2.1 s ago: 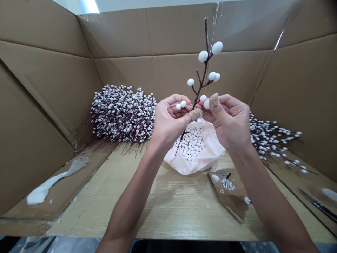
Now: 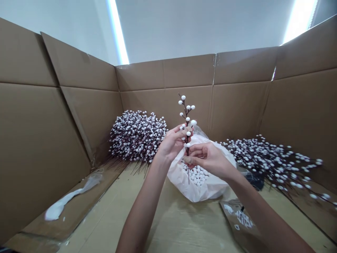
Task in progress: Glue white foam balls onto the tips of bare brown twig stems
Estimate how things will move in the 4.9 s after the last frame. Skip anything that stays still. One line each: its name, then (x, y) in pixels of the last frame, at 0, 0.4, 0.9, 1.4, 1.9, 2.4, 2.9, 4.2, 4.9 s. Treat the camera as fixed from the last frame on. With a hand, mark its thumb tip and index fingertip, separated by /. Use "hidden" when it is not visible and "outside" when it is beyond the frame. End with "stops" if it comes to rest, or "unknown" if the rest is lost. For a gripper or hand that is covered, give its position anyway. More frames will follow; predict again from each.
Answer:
brown twig with white balls: (187, 130) (192, 128) (178, 131) (176, 136) (180, 142) (188, 145) (192, 149) (202, 151) (202, 149)
white foam ball: hidden hidden hidden hidden hidden hidden (209, 139) (218, 133) (215, 133)
left hand: (193, 133)/(191, 126) (189, 131)/(189, 122) (181, 124)/(176, 111) (177, 121)/(171, 115) (183, 126)/(181, 119) (191, 131)/(192, 121) (198, 136)/(198, 125) (214, 140)/(205, 132) (215, 141)/(206, 133)
right hand: (181, 161)/(186, 161) (184, 159)/(186, 156) (184, 158)/(185, 162) (179, 163)/(185, 165) (206, 162)/(200, 162) (205, 164)/(204, 166) (209, 142)/(209, 138) (221, 129)/(220, 131) (216, 129)/(216, 132)

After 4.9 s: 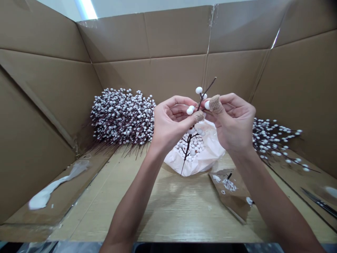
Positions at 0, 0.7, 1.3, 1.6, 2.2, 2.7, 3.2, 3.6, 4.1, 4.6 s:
brown twig with white balls: (192, 126) (189, 127) (190, 127) (190, 126) (189, 128) (185, 136) (180, 134) (170, 134) (170, 137) (177, 138)
white foam ball: (208, 105) (204, 107) (202, 108) (201, 106) (196, 102) (187, 114) hidden hidden hidden hidden
left hand: (208, 116)/(197, 108) (203, 114)/(195, 109) (202, 115)/(195, 107) (202, 113)/(191, 105) (195, 111)/(188, 100) (183, 104)/(182, 92) (182, 104)/(175, 91) (180, 106)/(175, 91) (183, 110)/(177, 92) (197, 117)/(187, 97)
right hand: (210, 101)/(209, 105) (207, 103)/(203, 105) (205, 104)/(203, 105) (221, 91)/(206, 103) (201, 113)/(199, 110) (193, 126)/(190, 121) (194, 122)/(186, 123) (200, 147)/(196, 149) (189, 141)/(193, 145) (207, 114)/(203, 109)

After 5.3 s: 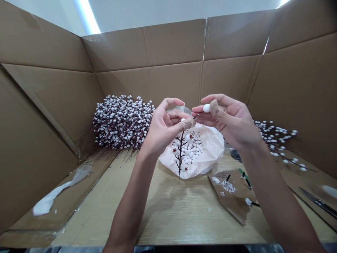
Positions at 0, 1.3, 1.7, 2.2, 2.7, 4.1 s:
brown twig with white balls: (182, 139) (175, 144) (174, 145) (178, 143) (150, 136) hidden
white foam ball: (207, 108) (195, 116) (193, 116) (195, 113) (140, 94) hidden
left hand: (197, 122)/(183, 107) (195, 123)/(173, 109) (194, 123)/(173, 105) (194, 120)/(172, 109) (142, 103)/(125, 103) outside
right hand: (211, 106)/(205, 105) (196, 114)/(196, 114) (193, 115)/(193, 115) (199, 108)/(194, 111) (158, 177)/(159, 174) unknown

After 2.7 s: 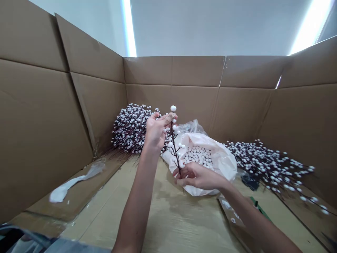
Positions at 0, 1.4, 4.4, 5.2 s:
left hand: (174, 115)/(159, 113) (70, 123)/(70, 124) (167, 109)/(171, 106) (263, 176)/(253, 138)

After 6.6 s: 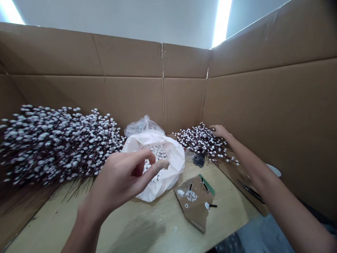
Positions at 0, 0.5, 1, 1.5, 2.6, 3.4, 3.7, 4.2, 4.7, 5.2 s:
brown twig with white balls: hidden hidden (208, 96) (161, 117) (151, 162) stops
left hand: (160, 163)/(150, 170) (155, 160)/(154, 160) (159, 161)/(154, 162) (169, 163)/(170, 162) (157, 202)/(158, 199) (156, 202)/(158, 199) stops
right hand: (210, 130)/(210, 128) (202, 128)/(203, 127) (201, 105)/(204, 106) (156, 139)/(160, 138) (205, 142)/(205, 141) (204, 144)/(200, 144) (203, 145)/(199, 146) stops

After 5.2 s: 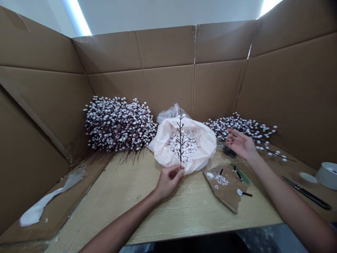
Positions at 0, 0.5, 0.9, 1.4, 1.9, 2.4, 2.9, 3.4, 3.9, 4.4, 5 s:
brown twig with white balls: (181, 138) (181, 135) (183, 135) (183, 135) (184, 135) (185, 135) (187, 136) (190, 136) (190, 137) (186, 136) (180, 138)
small black glue stick applicator: (246, 194) (246, 194) (248, 192) (253, 184) (254, 173) (240, 172) (229, 173) (219, 173) (220, 176) (220, 157) (195, 139)
left hand: (185, 170)/(186, 171) (186, 170)/(186, 168) (188, 171)/(186, 168) (187, 170)/(186, 167) (188, 171)/(187, 168) (187, 173)/(187, 168) (189, 173)/(189, 169) (190, 175)/(191, 172) (190, 176)/(191, 172) (188, 173)/(189, 170) (186, 173)/(187, 170)
right hand: (235, 131)/(229, 131) (239, 152)/(240, 153) (251, 195)/(250, 192) (253, 183)/(255, 188) (258, 179)/(259, 176) (244, 175)/(241, 171) (238, 175)/(229, 174) (228, 176)/(216, 175) (229, 178)/(216, 177) (224, 158)/(222, 158) (198, 139)/(197, 138)

